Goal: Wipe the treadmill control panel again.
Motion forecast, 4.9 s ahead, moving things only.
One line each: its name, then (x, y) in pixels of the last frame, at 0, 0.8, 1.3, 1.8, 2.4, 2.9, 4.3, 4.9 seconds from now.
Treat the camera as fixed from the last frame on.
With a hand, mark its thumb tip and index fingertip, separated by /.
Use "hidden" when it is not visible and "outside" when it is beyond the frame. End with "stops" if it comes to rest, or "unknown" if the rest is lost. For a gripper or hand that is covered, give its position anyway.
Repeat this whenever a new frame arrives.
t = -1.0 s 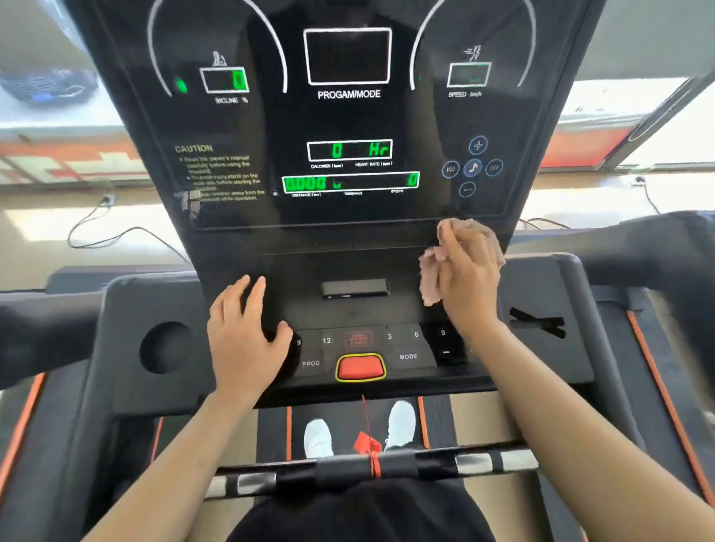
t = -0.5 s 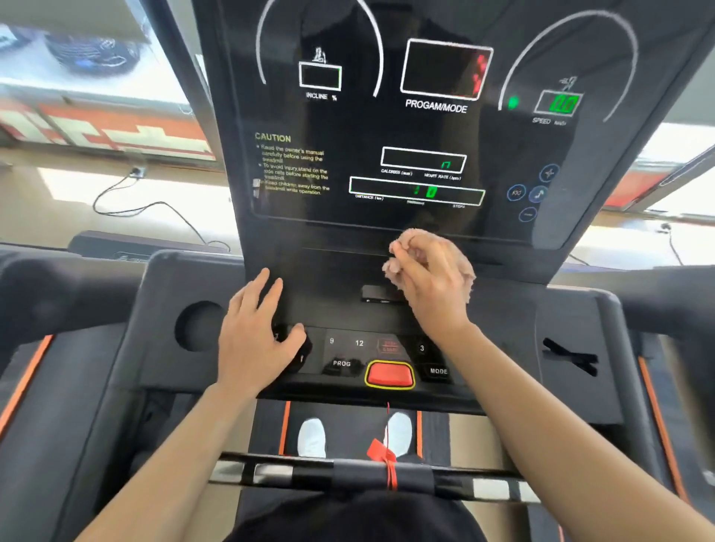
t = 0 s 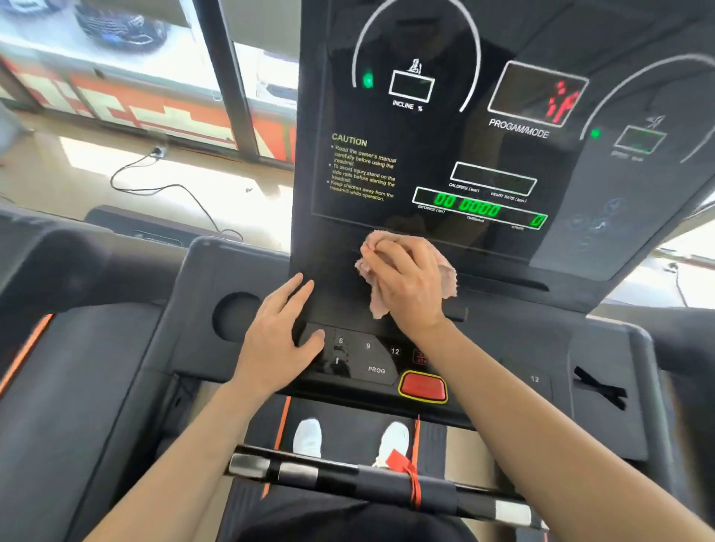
pink rag: (407, 270) (319, 287) (454, 306) (550, 368) (555, 363) (445, 341) (361, 365) (461, 358)
left hand: (319, 330)/(310, 281) (288, 330)/(288, 298) (335, 336)/(330, 305) (407, 378)/(407, 346) (397, 407)/(374, 329) (344, 396)/(305, 322) (353, 355)/(352, 357) (469, 383)/(458, 346)
right hand: (378, 266)/(368, 248) (334, 298)/(316, 277) (466, 321)/(479, 311) (570, 375)/(571, 379) (524, 395)/(540, 358) (415, 373)/(428, 339) (438, 392)/(441, 379) (546, 442)/(570, 405)

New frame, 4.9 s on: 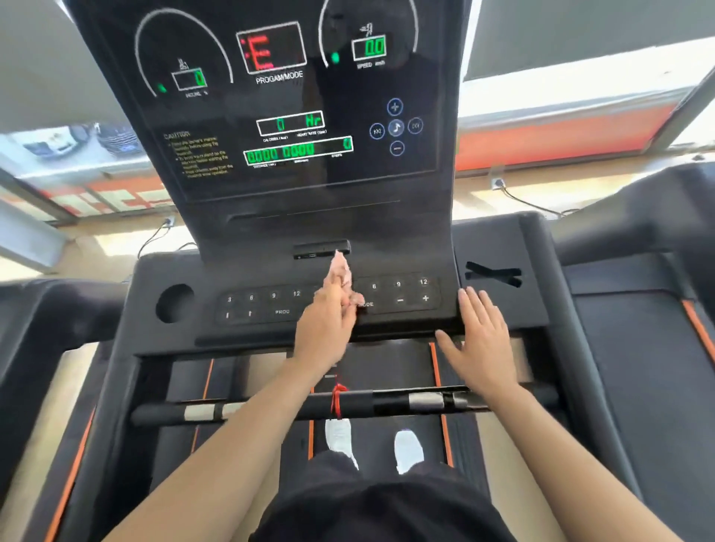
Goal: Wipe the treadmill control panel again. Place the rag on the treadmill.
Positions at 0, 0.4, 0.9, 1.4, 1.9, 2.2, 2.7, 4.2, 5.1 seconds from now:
pink rag: (340, 279) (436, 340) outside outside outside hidden hidden outside outside
left hand: (350, 298)/(338, 271) (422, 333)/(414, 336) outside outside unknown
right hand: (440, 333)/(465, 297) (445, 358)/(459, 320) outside outside outside unknown

